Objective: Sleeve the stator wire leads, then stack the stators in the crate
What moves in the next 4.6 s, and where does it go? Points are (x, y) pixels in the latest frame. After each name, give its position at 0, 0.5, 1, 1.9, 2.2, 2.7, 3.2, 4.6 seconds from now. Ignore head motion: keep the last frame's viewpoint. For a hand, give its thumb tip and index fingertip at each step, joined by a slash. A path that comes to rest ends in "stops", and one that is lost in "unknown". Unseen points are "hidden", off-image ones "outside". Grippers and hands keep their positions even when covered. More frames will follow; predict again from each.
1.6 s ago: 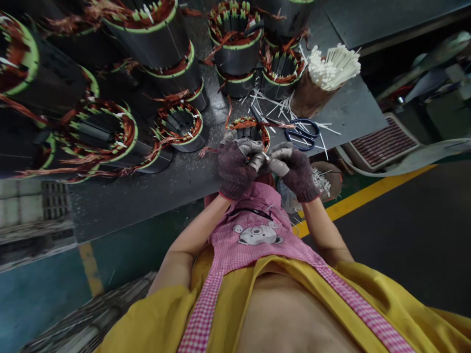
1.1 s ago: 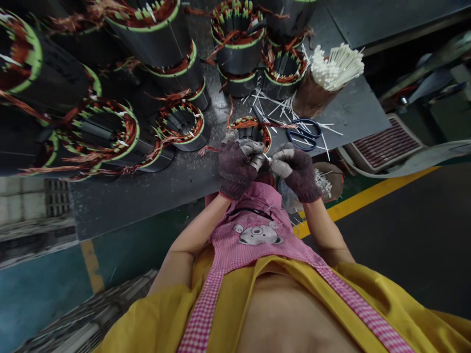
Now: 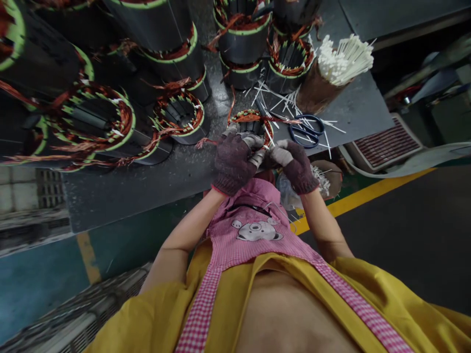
copper-wound stator: (250, 132) (253, 135) (257, 136) (246, 141) (241, 135) stops
thin white tie: hidden hidden hidden (334, 87) (256, 156) (248, 143) (254, 154) hidden
left hand: (260, 151)/(260, 148) (265, 159)/(261, 143) (257, 163)/(254, 153) (255, 158)/(251, 149) (247, 157)/(242, 153) (247, 159)/(240, 151) (250, 149)/(249, 150) (249, 144)/(246, 129)
right hand: (270, 150)/(268, 158) (274, 154)/(265, 138) (276, 150)/(272, 144) (335, 107)/(331, 102) (276, 195)/(273, 193) (253, 169)/(251, 168) (256, 161)/(256, 161) (285, 137)/(282, 147)

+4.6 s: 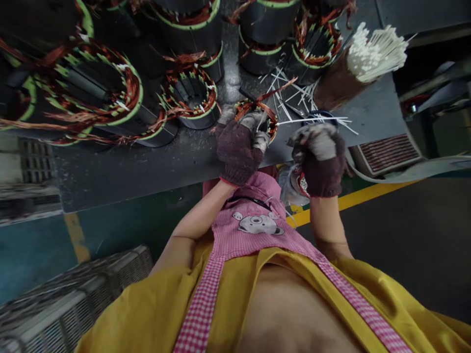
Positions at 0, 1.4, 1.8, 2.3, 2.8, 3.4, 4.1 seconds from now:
thin white tie: hidden hidden hidden (273, 160) (263, 143) (265, 142) hidden
left hand: (262, 135)/(260, 119) (257, 153)/(258, 144) (264, 148)/(261, 136) (254, 150)/(258, 131) (253, 140)/(254, 124) (258, 139)/(259, 140) (259, 142)/(261, 138)
right hand: (307, 132)/(298, 143) (369, 79)/(361, 78) (361, 111)/(349, 107) (294, 196)/(286, 195) (271, 150)/(265, 151) (263, 145)/(265, 150) (262, 142)/(263, 144)

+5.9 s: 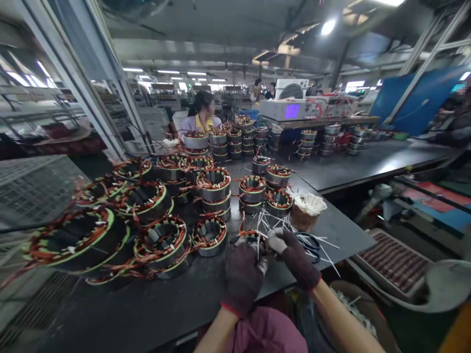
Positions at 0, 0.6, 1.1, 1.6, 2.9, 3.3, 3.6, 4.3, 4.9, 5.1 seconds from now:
copper-wound stator: (249, 247) (248, 253) (250, 247) (252, 244) (252, 245) (251, 244) (250, 244) (214, 222) (208, 224) (208, 224)
dark blue scissors: (308, 245) (308, 245) (303, 238) (293, 256) (287, 236) (294, 238) (303, 243) stops
left hand: (260, 257)/(259, 255) (254, 264)/(258, 253) (250, 263)/(254, 254) (256, 261)/(255, 258) (245, 254)/(246, 252) (245, 254)/(246, 253) (222, 270)/(221, 267) (217, 286)/(219, 280) (256, 230)/(258, 217) (258, 199)/(257, 189)
right hand: (266, 240)/(270, 244) (275, 248)/(267, 233) (306, 242)/(307, 239) (300, 271)/(305, 260) (288, 242)/(292, 234) (294, 239)/(299, 233) (244, 268)/(250, 255) (208, 242)/(214, 235) (261, 251)/(257, 244) (263, 249)/(259, 243)

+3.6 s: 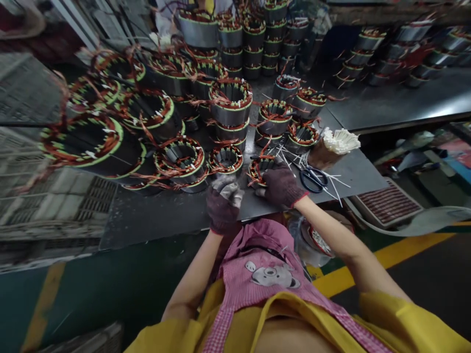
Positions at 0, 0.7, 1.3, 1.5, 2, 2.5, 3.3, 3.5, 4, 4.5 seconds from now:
copper-wound stator: (263, 174) (230, 147) (223, 147) stops
copper-wound stator: (274, 118) (274, 118) (274, 118) (277, 116) (274, 140) (267, 174) (272, 178) (273, 181) (275, 180) (275, 177)
left hand: (237, 190)/(236, 188) (231, 202)/(232, 197) (274, 160)/(278, 148) (278, 131)/(278, 118) (287, 151)/(282, 143) (260, 184)/(262, 176) (268, 192)/(274, 190) (269, 188)/(272, 187) (255, 161)/(257, 154) (279, 194)/(281, 174)
right hand: (256, 191)/(261, 182) (224, 165)/(229, 160) (272, 181)/(268, 175) (274, 179)/(270, 174) (283, 172)/(279, 161) (287, 179)/(282, 172) (265, 195)/(271, 191) (266, 195)/(271, 191) (272, 196)/(276, 190) (271, 192)/(280, 186)

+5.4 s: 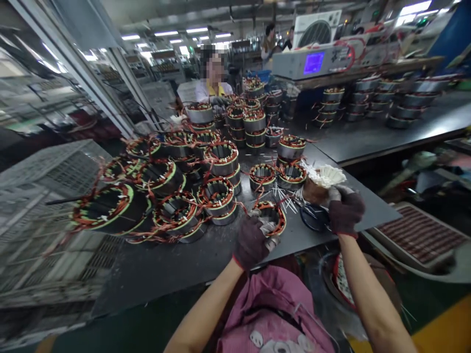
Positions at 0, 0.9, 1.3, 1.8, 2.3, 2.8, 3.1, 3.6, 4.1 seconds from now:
thin white tie: hidden (290, 250) (288, 237) (283, 236) (289, 226) (296, 216) (300, 209) (299, 207) (299, 205)
left hand: (277, 238)/(277, 233) (279, 236)/(274, 220) unknown
right hand: (330, 190)/(330, 189) (307, 286)/(305, 284) (288, 240)/(286, 239) (284, 237)/(284, 241) (283, 233)/(284, 235) (287, 234)/(286, 235) (299, 220)/(297, 224) (284, 237)/(280, 234) (329, 187)/(329, 185)

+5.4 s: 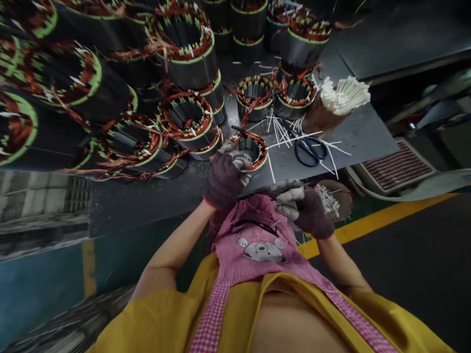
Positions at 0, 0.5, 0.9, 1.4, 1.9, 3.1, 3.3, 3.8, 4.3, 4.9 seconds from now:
thin white tie: (271, 169) (261, 184) (255, 163) (259, 169) hidden hidden hidden (243, 143) (243, 143) hidden
left hand: (255, 172)/(246, 167) (252, 172)/(246, 168) (251, 169)/(250, 156) (254, 163)/(254, 166) (253, 164)/(255, 165) (248, 168)/(255, 161) (248, 164)/(261, 155) (237, 171)/(246, 157) (243, 173)/(245, 169) (245, 178)/(248, 172)
right hand: (274, 208)/(277, 207) (270, 226)/(272, 221) (256, 182)/(254, 182) (258, 172)/(259, 174) (263, 167)/(261, 166) (275, 164)/(269, 154) (288, 152)/(286, 151) (334, 112)/(329, 111) stops

